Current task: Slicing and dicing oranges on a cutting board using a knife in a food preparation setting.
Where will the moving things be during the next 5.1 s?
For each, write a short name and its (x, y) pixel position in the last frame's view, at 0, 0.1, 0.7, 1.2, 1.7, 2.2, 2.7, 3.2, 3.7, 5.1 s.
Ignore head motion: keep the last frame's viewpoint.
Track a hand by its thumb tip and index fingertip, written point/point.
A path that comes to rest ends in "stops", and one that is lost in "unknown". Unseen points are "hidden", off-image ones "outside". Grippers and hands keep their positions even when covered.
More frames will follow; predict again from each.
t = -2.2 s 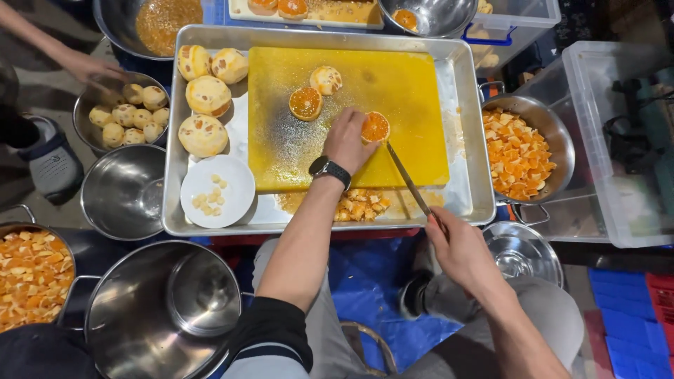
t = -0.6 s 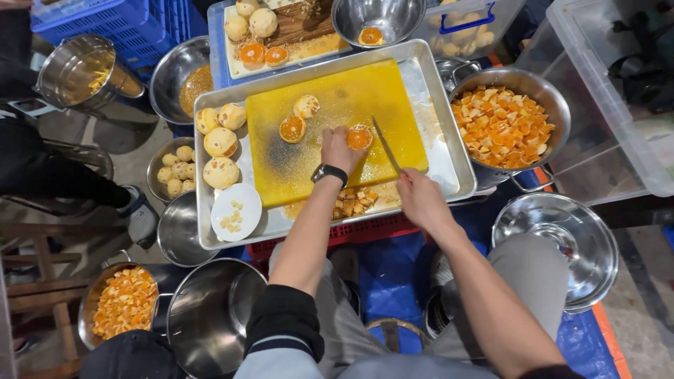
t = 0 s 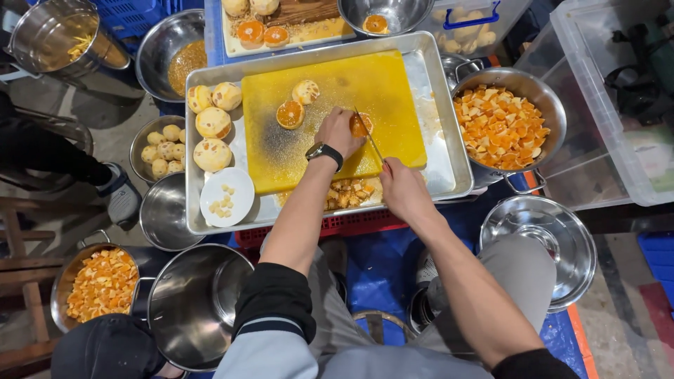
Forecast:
kitchen knife with red handle: (377, 153) (372, 144) (377, 156) (369, 154) (397, 152) (388, 158) (372, 155) (357, 148) (374, 171) (384, 161)
peeled orange half: (361, 124) (361, 126) (362, 125) (359, 125) (364, 121) (379, 116) stops
peeled orange half: (290, 114) (290, 114) (290, 114) (290, 114) (290, 114) (315, 122) (341, 131) (345, 134) (346, 132) (352, 134)
left hand: (361, 141)/(351, 118) (361, 143)/(350, 119) (356, 142)/(350, 126) (352, 141)/(348, 131) (354, 140)/(351, 123) (316, 112)/(296, 95) (348, 148)/(334, 124) (349, 147)/(340, 127) (347, 148)/(340, 130) (354, 148)/(342, 127)
right hand: (384, 172)/(383, 166) (375, 162)/(376, 161) (385, 180)/(383, 171) (376, 173)/(375, 172) (401, 178)/(402, 167) (397, 181)/(398, 172) (378, 177)/(381, 167) (363, 168)/(364, 168) (381, 200)/(381, 194) (390, 184)/(391, 176)

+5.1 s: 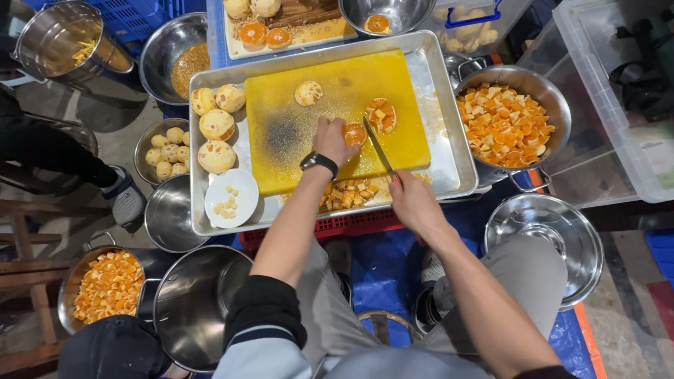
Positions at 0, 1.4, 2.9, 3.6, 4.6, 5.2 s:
kitchen knife with red handle: (385, 161) (366, 163) (393, 157) (379, 154) (368, 166) (353, 167)
peeled orange half: (354, 135) (355, 131) (367, 122) stops
peeled orange half with pale pith: (309, 93) (309, 93) (328, 75) (333, 99) (332, 129) (319, 139)
left hand: (356, 149)/(344, 127) (351, 146)/(342, 130) (331, 98)/(334, 83) (327, 118)/(318, 103) (335, 128)/(322, 114) (330, 138)/(317, 134)
right hand: (392, 184)/(392, 176) (373, 182)/(373, 180) (396, 178)/(394, 169) (386, 176)/(388, 168) (384, 175)/(381, 180) (364, 195)/(363, 182)

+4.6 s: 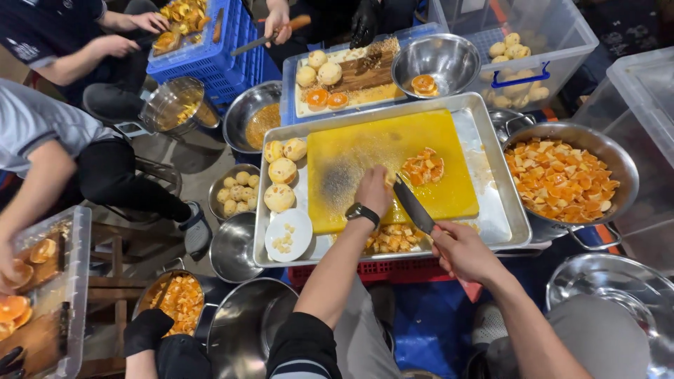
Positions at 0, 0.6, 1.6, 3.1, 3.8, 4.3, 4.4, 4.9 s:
kitchen knife with red handle: (419, 214) (404, 214) (401, 210) (389, 201) (441, 246) (418, 210) (420, 207) (410, 205)
left hand: (387, 175)/(376, 163) (382, 185)/(369, 180) (384, 183)/(372, 185) (373, 186)/(371, 183) (378, 188)/(392, 178) (396, 200)/(382, 177) stops
right hand: (436, 224)/(432, 228) (415, 243)/(414, 229) (412, 239)/(412, 226) (397, 223)/(398, 222) (452, 273)/(456, 263) (426, 236)/(427, 226) (427, 235)/(428, 224) (416, 226)/(417, 225)

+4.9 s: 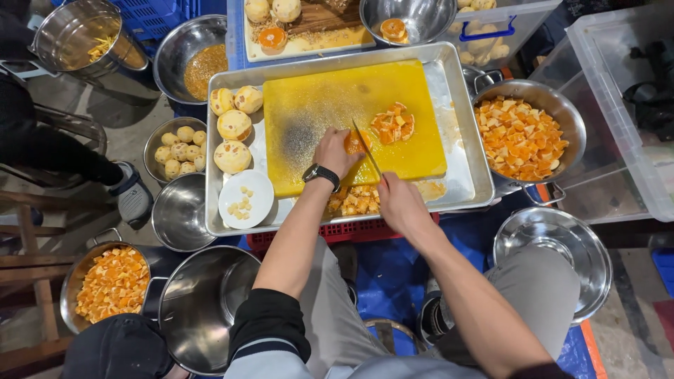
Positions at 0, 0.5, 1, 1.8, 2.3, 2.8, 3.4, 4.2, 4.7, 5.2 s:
kitchen knife with red handle: (374, 163) (388, 183) (361, 149) (438, 132) (414, 152) (420, 131) (567, 144) (466, 150) (422, 190) (421, 175)
heap of diced orange pieces: hidden hidden hidden (389, 123) (395, 108) (401, 86) (552, 118) hidden hidden hidden
few small orange pieces: hidden hidden hidden hidden hidden hidden (398, 97) (384, 146) (386, 149) (390, 141)
left hand: (360, 156)/(348, 134) (365, 159)/(346, 134) (353, 155)/(349, 141) (361, 117)/(358, 111) (405, 112)/(395, 97) (404, 87)/(398, 69) (569, 95)/(550, 87) (385, 142)/(384, 134) (385, 164)/(377, 142) (384, 151)/(385, 133)
right hand: (380, 184)/(380, 183) (397, 211)/(398, 205) (372, 169)/(371, 173) (443, 156)/(443, 152) (420, 164)/(412, 159) (430, 143)/(419, 138) (557, 163)/(566, 160) (473, 180)/(471, 165) (438, 204)/(429, 199) (436, 192)/(427, 184)

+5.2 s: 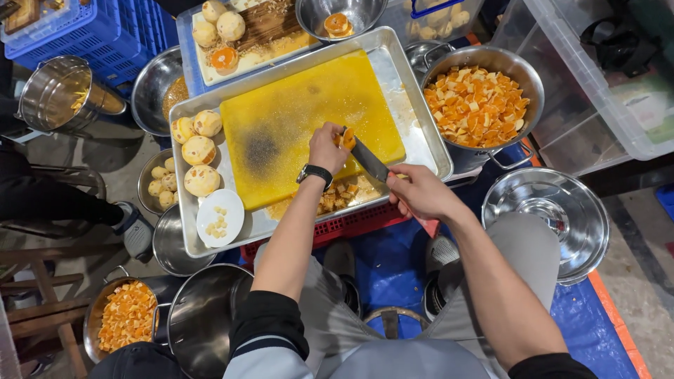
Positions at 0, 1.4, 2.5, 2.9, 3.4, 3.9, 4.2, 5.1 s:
kitchen knife with red handle: (376, 167) (472, 118) (375, 115) (373, 111) (371, 115) (371, 113) (371, 114) (368, 108)
stack of orange slices: (337, 24) (337, 24) (337, 24) (329, 45) (329, 32) (324, 27) (303, 24) (283, 119)
left hand: (345, 150)/(342, 132) (366, 129)/(364, 102) (325, 40)/(321, 22) (334, 45)/(334, 31) (355, 14)/(338, 44) (333, 45)/(336, 37) (304, 39)/(315, 23) (335, 24)/(340, 30)
right hand: (391, 182)/(386, 175) (478, 136)/(480, 131) (393, 136)/(392, 128) (394, 133)/(391, 128) (393, 137)/(392, 131) (391, 134)/(392, 129) (390, 133)/(391, 126) (389, 128)/(387, 126)

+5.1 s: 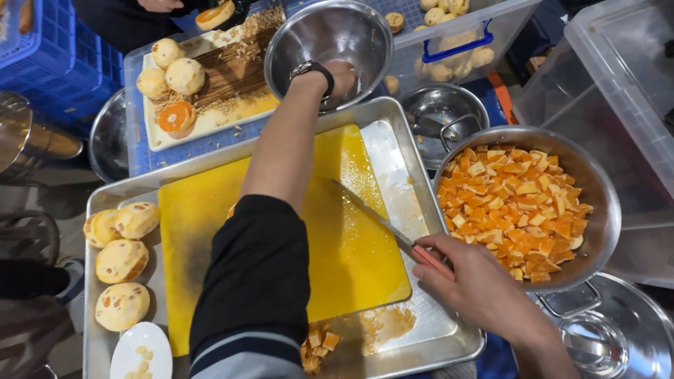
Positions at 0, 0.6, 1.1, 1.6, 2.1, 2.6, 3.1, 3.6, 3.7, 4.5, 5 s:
kitchen knife with red handle: (392, 228) (395, 238) (393, 267) (395, 316) (382, 283) (372, 268) (395, 322) (364, 284) (356, 266) (436, 306) (409, 294)
orange end slice: (332, 91) (331, 96) (333, 220) (343, 226) (350, 213) (354, 206) (352, 210) (353, 213) (354, 212) (367, 213) (365, 216)
left hand: (348, 77)/(355, 79) (328, 102)/(339, 92) (325, 224)/(317, 196) (347, 248)/(343, 230) (359, 234)/(350, 217) (354, 227)/(354, 211) (349, 229)/(346, 214) (347, 233)/(342, 218) (346, 233)/(341, 216) (348, 235)/(357, 206) (367, 238)/(352, 213)
right hand: (424, 274)/(419, 257) (422, 281)/(418, 254) (412, 309)/(417, 277) (416, 360)/(415, 326) (398, 322)/(399, 292) (390, 305)/(391, 279) (423, 378)/(423, 355) (379, 327)/(384, 303) (367, 302)/(373, 287) (459, 361)/(454, 335) (423, 339)/(422, 311)

